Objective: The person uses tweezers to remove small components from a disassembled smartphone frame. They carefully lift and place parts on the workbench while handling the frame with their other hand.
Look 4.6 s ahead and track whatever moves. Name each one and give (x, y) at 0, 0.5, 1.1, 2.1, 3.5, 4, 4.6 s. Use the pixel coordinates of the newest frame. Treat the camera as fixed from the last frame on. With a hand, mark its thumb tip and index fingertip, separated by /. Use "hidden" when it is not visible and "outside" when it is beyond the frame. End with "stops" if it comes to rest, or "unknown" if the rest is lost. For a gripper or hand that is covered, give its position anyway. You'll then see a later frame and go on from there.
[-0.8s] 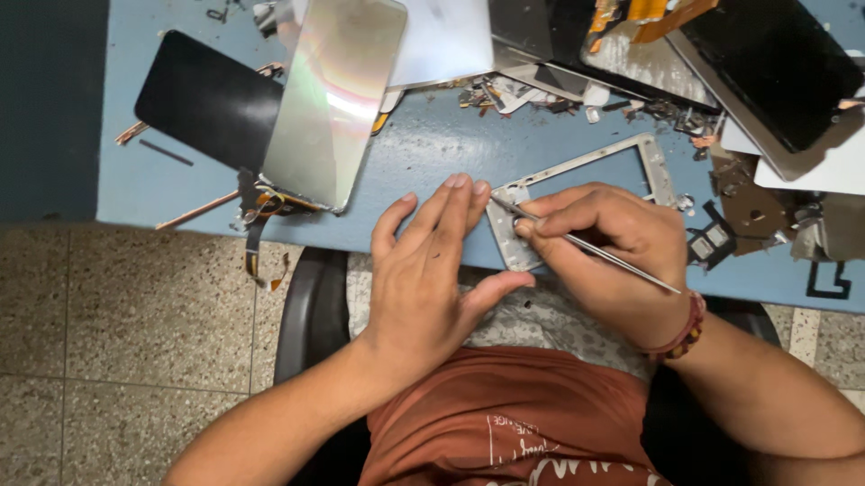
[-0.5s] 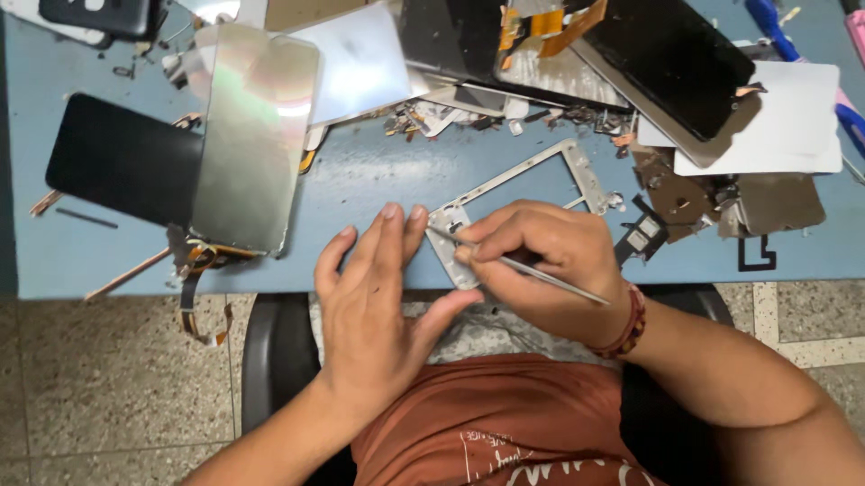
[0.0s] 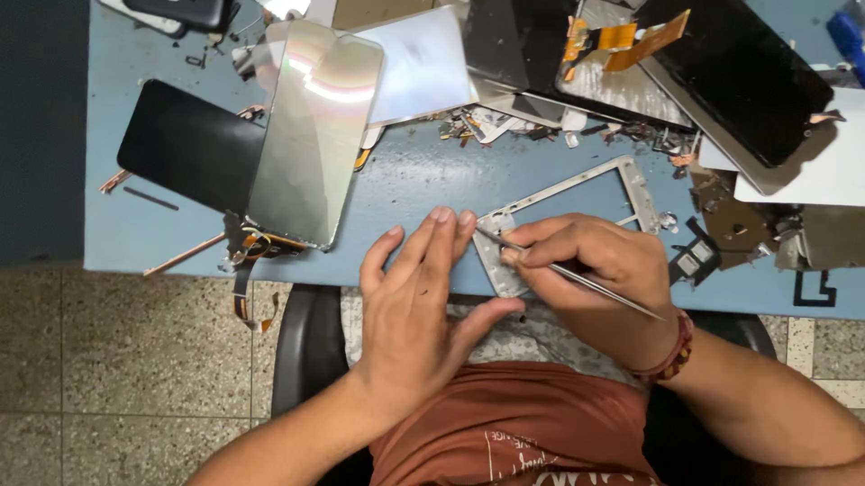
metal tweezers: (568, 273) (596, 268) (645, 302) (633, 315) (646, 328) (623, 340) (615, 332)
left hand: (512, 309)/(446, 216) (513, 306)/(448, 213) (516, 314)/(467, 232) (519, 313)/(484, 246) stops
right hand: (514, 267)/(531, 261) (530, 239)/(552, 243) (566, 278)/(593, 276) (555, 303)/(581, 308) (585, 325)/(570, 295) (554, 321)/(588, 328) (551, 313)/(588, 321)

